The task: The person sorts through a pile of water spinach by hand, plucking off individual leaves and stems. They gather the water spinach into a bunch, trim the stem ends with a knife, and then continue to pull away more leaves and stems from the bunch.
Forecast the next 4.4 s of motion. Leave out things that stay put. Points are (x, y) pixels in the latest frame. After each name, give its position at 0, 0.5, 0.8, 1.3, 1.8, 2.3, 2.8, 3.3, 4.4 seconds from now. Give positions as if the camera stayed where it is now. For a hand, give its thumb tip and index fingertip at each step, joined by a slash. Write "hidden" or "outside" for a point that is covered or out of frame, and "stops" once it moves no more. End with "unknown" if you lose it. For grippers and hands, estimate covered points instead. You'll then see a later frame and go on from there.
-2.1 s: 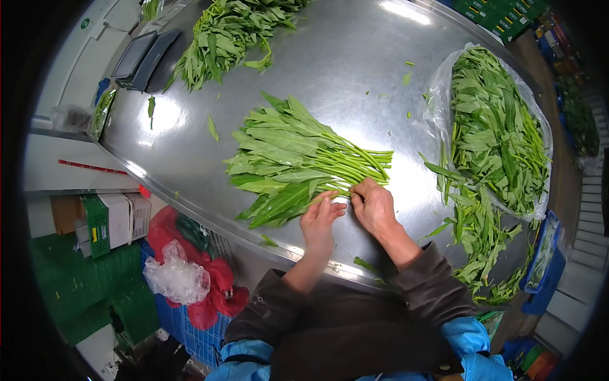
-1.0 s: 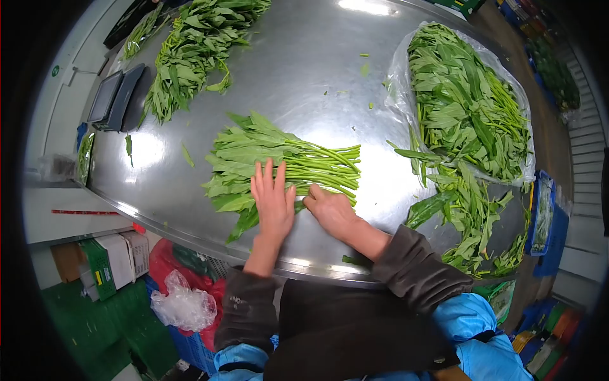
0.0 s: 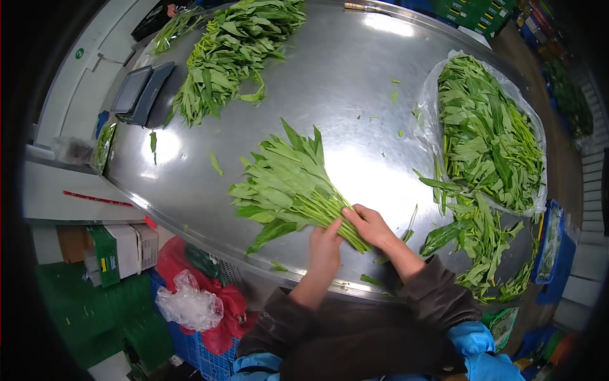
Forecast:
bunch of water spinach: (297, 190) (343, 190) (345, 190) (233, 179) (339, 176) (339, 176) (338, 177) (337, 177) (345, 178)
left hand: (334, 221)/(334, 213) (343, 247)/(352, 246) (345, 258)/(351, 248) (272, 208)/(268, 194) (339, 236)/(343, 226) (337, 234)/(349, 229) (332, 242)/(342, 228) (330, 243)/(340, 229) (334, 238)/(344, 233)
right hand: (345, 211)/(347, 218) (366, 245)/(362, 243) (359, 253)/(360, 249) (430, 189)/(425, 183) (356, 231)/(352, 232) (343, 230)/(345, 212) (337, 223)/(340, 212) (332, 223)/(336, 225) (340, 248)/(334, 240)

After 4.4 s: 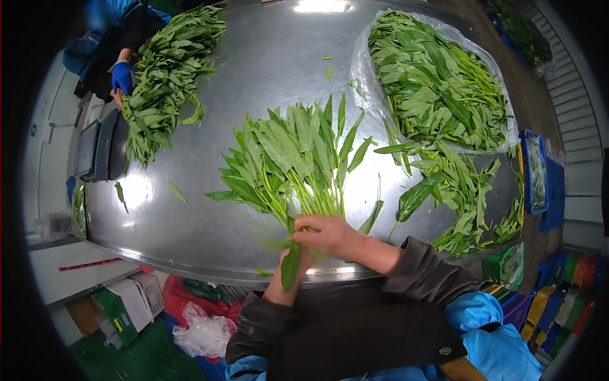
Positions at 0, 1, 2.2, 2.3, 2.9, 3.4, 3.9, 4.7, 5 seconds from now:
oval green leaf: (290, 267) (345, 206) (386, 215) (386, 216) (386, 210) (386, 203) stops
left hand: (303, 230)/(312, 222) (310, 227)/(319, 214) (237, 220)/(237, 204) (238, 220)/(236, 204) (238, 222)/(237, 204) (238, 225)/(238, 204) (242, 226)/(240, 206) stops
right hand: (306, 240)/(296, 235) (329, 218)/(328, 204) (388, 199)/(387, 187) (387, 198)/(387, 186) (380, 198)/(380, 184) (330, 263)/(324, 258) (300, 228)/(304, 219) (287, 194)/(286, 190) (292, 209)/(294, 205)

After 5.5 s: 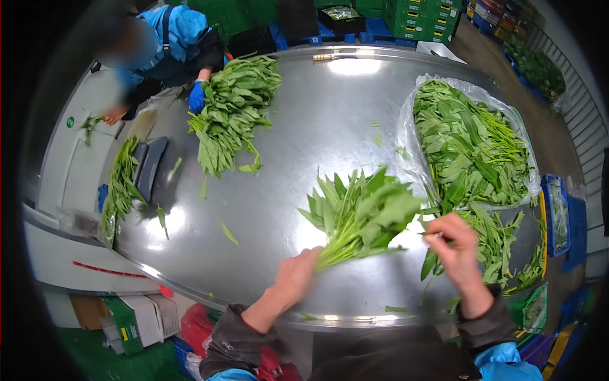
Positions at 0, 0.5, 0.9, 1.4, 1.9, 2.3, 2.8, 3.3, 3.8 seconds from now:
bunch of water spinach: (357, 219) (344, 221) (336, 214) (342, 89) (330, 120) stops
curled water spinach sprig: (253, 164) (253, 164) (253, 164) (253, 164) (200, 177) (201, 197) (165, 236) (189, 221) (225, 234)
narrow dark green leaf: (162, 218) (162, 218) (162, 218) (162, 218) (162, 218) (162, 218) (159, 221) (188, 221) (227, 231)
left hand: (306, 270)/(315, 250) (327, 283)/(336, 272) (307, 279)/(317, 266) (256, 160)/(247, 158) (205, 177)/(202, 179) (197, 193)/(196, 194) (163, 225)/(161, 234) (186, 229)/(184, 228) (226, 247)/(219, 237)
right hand: (424, 238)/(428, 232) (352, 293)/(333, 266) (316, 244)/(285, 232) (301, 89)/(289, 81) (316, 141)/(308, 125) (313, 208)/(306, 204) (314, 209)/(309, 205) (315, 206)/(310, 202) (328, 245)/(324, 242)

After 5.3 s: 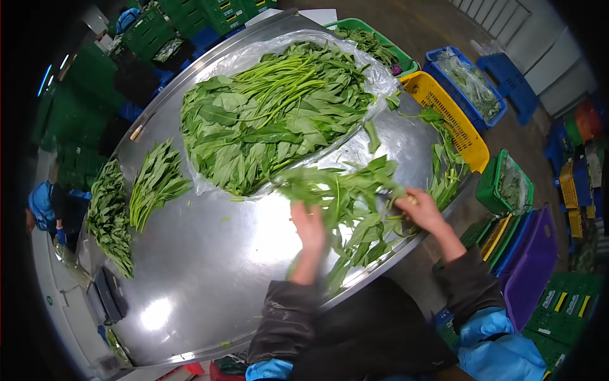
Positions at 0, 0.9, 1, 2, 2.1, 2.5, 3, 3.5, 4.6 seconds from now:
thick bunch of water spinach: hidden hidden hidden (290, 95) (289, 94) (291, 88) (279, 73) (276, 76) (264, 62)
curved knife with wooden handle: (396, 195) (407, 167) (427, 137) (346, 115) (346, 112) (335, 78) (337, 81) (325, 69) (291, 50)
heap of loose leaf scraps: (357, 210) (410, 153) (427, 130) (439, 155) stops
left hand: (316, 207)/(301, 199) (337, 249)/(334, 232) (314, 211)/(308, 195) (291, 101)/(285, 70) (290, 99)/(285, 71) (281, 94)/(276, 66) (262, 75)/(250, 51) (266, 81)/(253, 56) (273, 69)/(248, 46)
right hand: (398, 201)/(401, 196) (409, 169)/(402, 171) (425, 144)/(418, 144) (342, 135)/(346, 135) (339, 129)/(342, 130) (328, 85)/(323, 82) (327, 86)/(317, 79) (317, 78)/(311, 71) (281, 62)/(272, 52)

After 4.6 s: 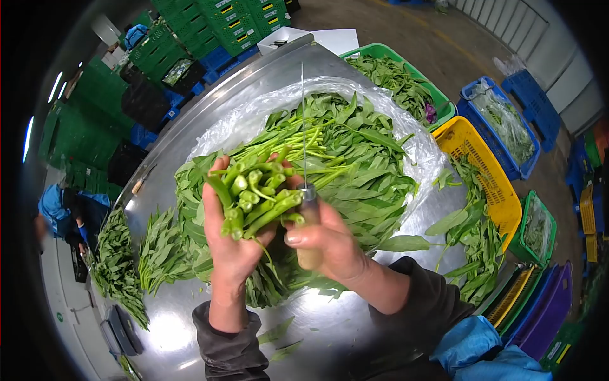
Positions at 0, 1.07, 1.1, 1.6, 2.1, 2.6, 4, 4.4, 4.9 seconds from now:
thick bunch of water spinach: (262, 210) (258, 230) (259, 230) (168, 280) (189, 369) (216, 365) (222, 360) (215, 368) (220, 366)
curved knife with wooden handle: (306, 186) (297, 172) (300, 173) (315, 171) (305, 262) (277, 355) (285, 364) (311, 348) (312, 352)
left hand: (279, 214)/(231, 166) (258, 212)/(242, 193) (250, 211)/(241, 196) (133, 289)/(100, 265) (210, 357)/(188, 336) (250, 362)/(219, 342) (249, 346)/(223, 331) (246, 359)/(213, 341) (177, 338)/(182, 330)
right hand: (291, 236)/(274, 174) (295, 222)/(259, 178) (297, 220)/(260, 176) (300, 180)/(296, 157) (294, 299)/(281, 277) (283, 375)/(284, 364) (282, 373)/(288, 366) (318, 369)/(322, 361) outside/(260, 378)

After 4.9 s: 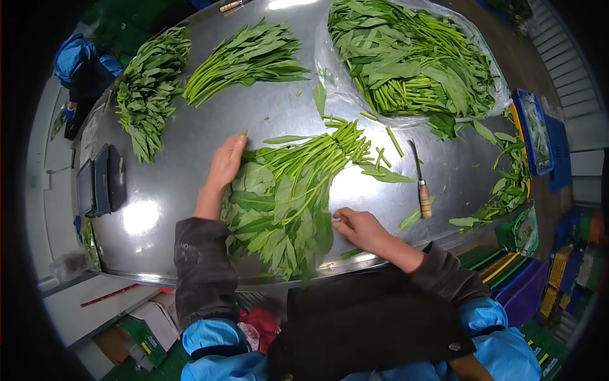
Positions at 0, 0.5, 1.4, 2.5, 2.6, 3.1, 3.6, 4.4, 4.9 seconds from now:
thick bunch of water spinach: (287, 190) (289, 193) (279, 198) (277, 197) (277, 198) (281, 198) (282, 197) (289, 192) (293, 190)
left hand: (237, 138)/(242, 137) (250, 192)/(240, 180) (258, 210)/(253, 200) (263, 206)/(255, 198) (267, 211)/(257, 199) (266, 208)/(258, 200) (266, 204)/(259, 200) (268, 209)/(262, 196) (270, 195)/(257, 187)
right hand: (336, 225)/(338, 217) (314, 221)/(329, 228) (297, 222)/(290, 217) (311, 207)/(302, 202) (313, 200)/(303, 197) (313, 207)/(304, 201) (298, 202)/(297, 207) (330, 203)/(328, 194) (328, 184)/(320, 175)

